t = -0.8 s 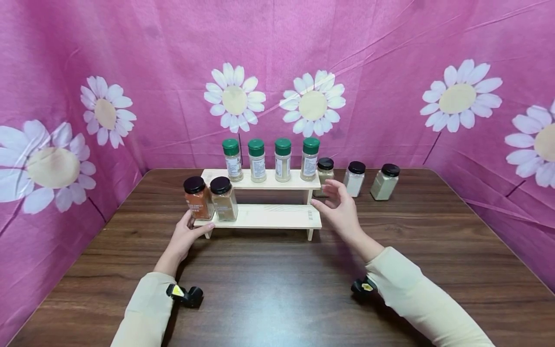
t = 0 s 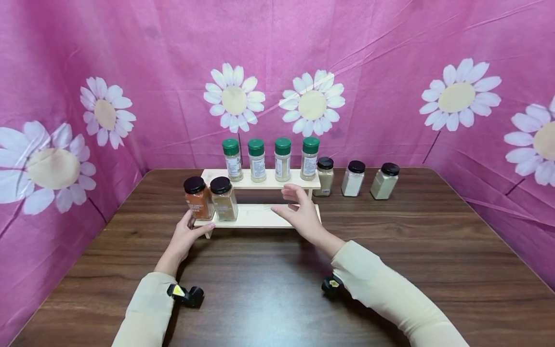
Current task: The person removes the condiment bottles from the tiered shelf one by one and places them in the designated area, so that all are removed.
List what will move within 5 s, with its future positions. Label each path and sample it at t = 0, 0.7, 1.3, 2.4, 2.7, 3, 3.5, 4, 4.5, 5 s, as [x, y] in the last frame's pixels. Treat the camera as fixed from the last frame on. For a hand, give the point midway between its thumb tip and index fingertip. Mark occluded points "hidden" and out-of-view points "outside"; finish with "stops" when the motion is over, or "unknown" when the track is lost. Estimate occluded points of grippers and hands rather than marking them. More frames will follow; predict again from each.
black-lidded square jar of brown spice: [224, 200] [224, 200] [224, 200] [224, 198] [226, 199] [230, 200] [246, 204] [272, 200] [300, 197] [324, 197]
right hand: [284, 197] [251, 201] [234, 200] [226, 198] [228, 198] [232, 200] [249, 202] [276, 199] [306, 198] [331, 198]

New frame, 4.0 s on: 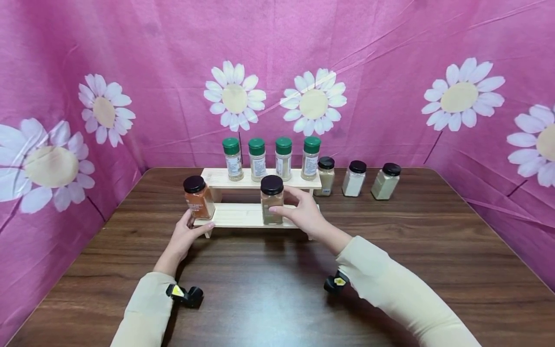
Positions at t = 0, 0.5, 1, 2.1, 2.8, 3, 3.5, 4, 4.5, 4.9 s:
black-lidded square jar of brown spice: [272, 200] [301, 197] [325, 198] [336, 193] [331, 194] stops
right hand: [277, 199] [307, 198] [332, 198] [343, 194] [338, 195] [338, 194] [335, 195] [336, 195] [343, 192] [350, 192]

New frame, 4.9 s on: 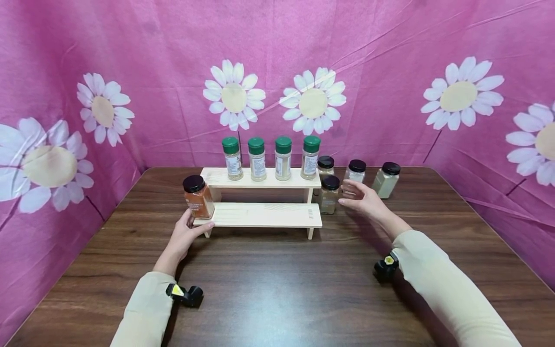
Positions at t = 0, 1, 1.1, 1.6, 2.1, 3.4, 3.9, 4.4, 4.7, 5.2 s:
right hand: [349, 191] [348, 198] [345, 198] [319, 201] [280, 203] [223, 195] [215, 200] [206, 199] [204, 198] [201, 196]

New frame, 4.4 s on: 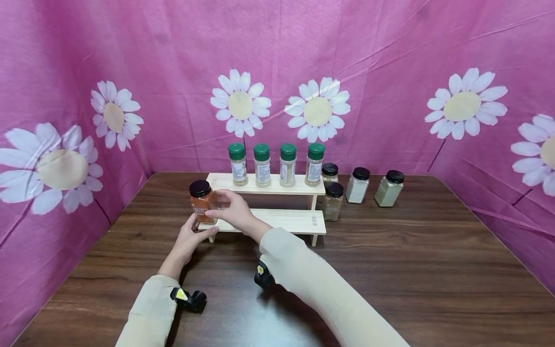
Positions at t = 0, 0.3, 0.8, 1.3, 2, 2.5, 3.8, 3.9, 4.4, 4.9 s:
black-lidded square jar of orange-red spice: [204, 202] [204, 202] [204, 202] [206, 203] [217, 205] [233, 205] [307, 204] [312, 204] [338, 208] [363, 207]
right hand: [211, 203] [210, 202] [207, 200] [208, 200] [219, 203] [237, 202] [315, 202] [321, 202] [348, 207] [376, 207]

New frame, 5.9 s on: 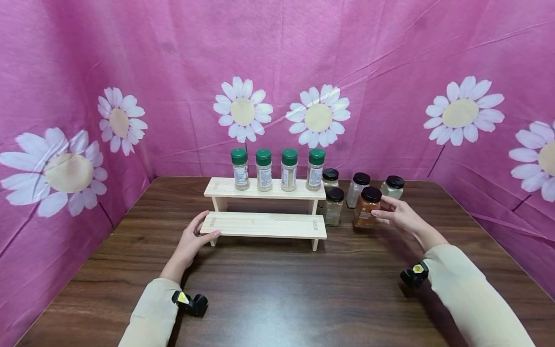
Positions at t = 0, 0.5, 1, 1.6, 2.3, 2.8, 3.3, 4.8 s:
right hand: [381, 206] [379, 206] [379, 207] [379, 206] [382, 196] [383, 182] [376, 168] [322, 165]

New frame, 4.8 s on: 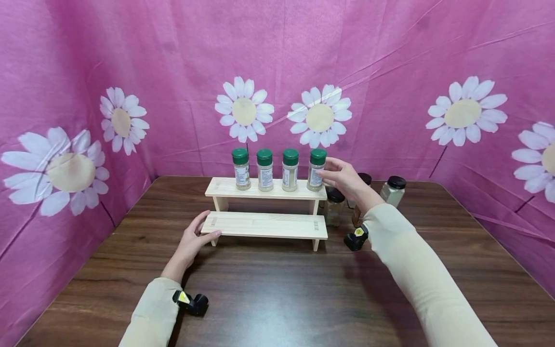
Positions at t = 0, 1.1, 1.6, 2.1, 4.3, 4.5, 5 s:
green-capped round spice bottle: [317, 170] [318, 171] [334, 170] [354, 169] [404, 205] [401, 206] [400, 210]
right hand: [323, 165] [322, 165] [338, 165] [359, 163] [413, 203] [411, 205] [409, 208]

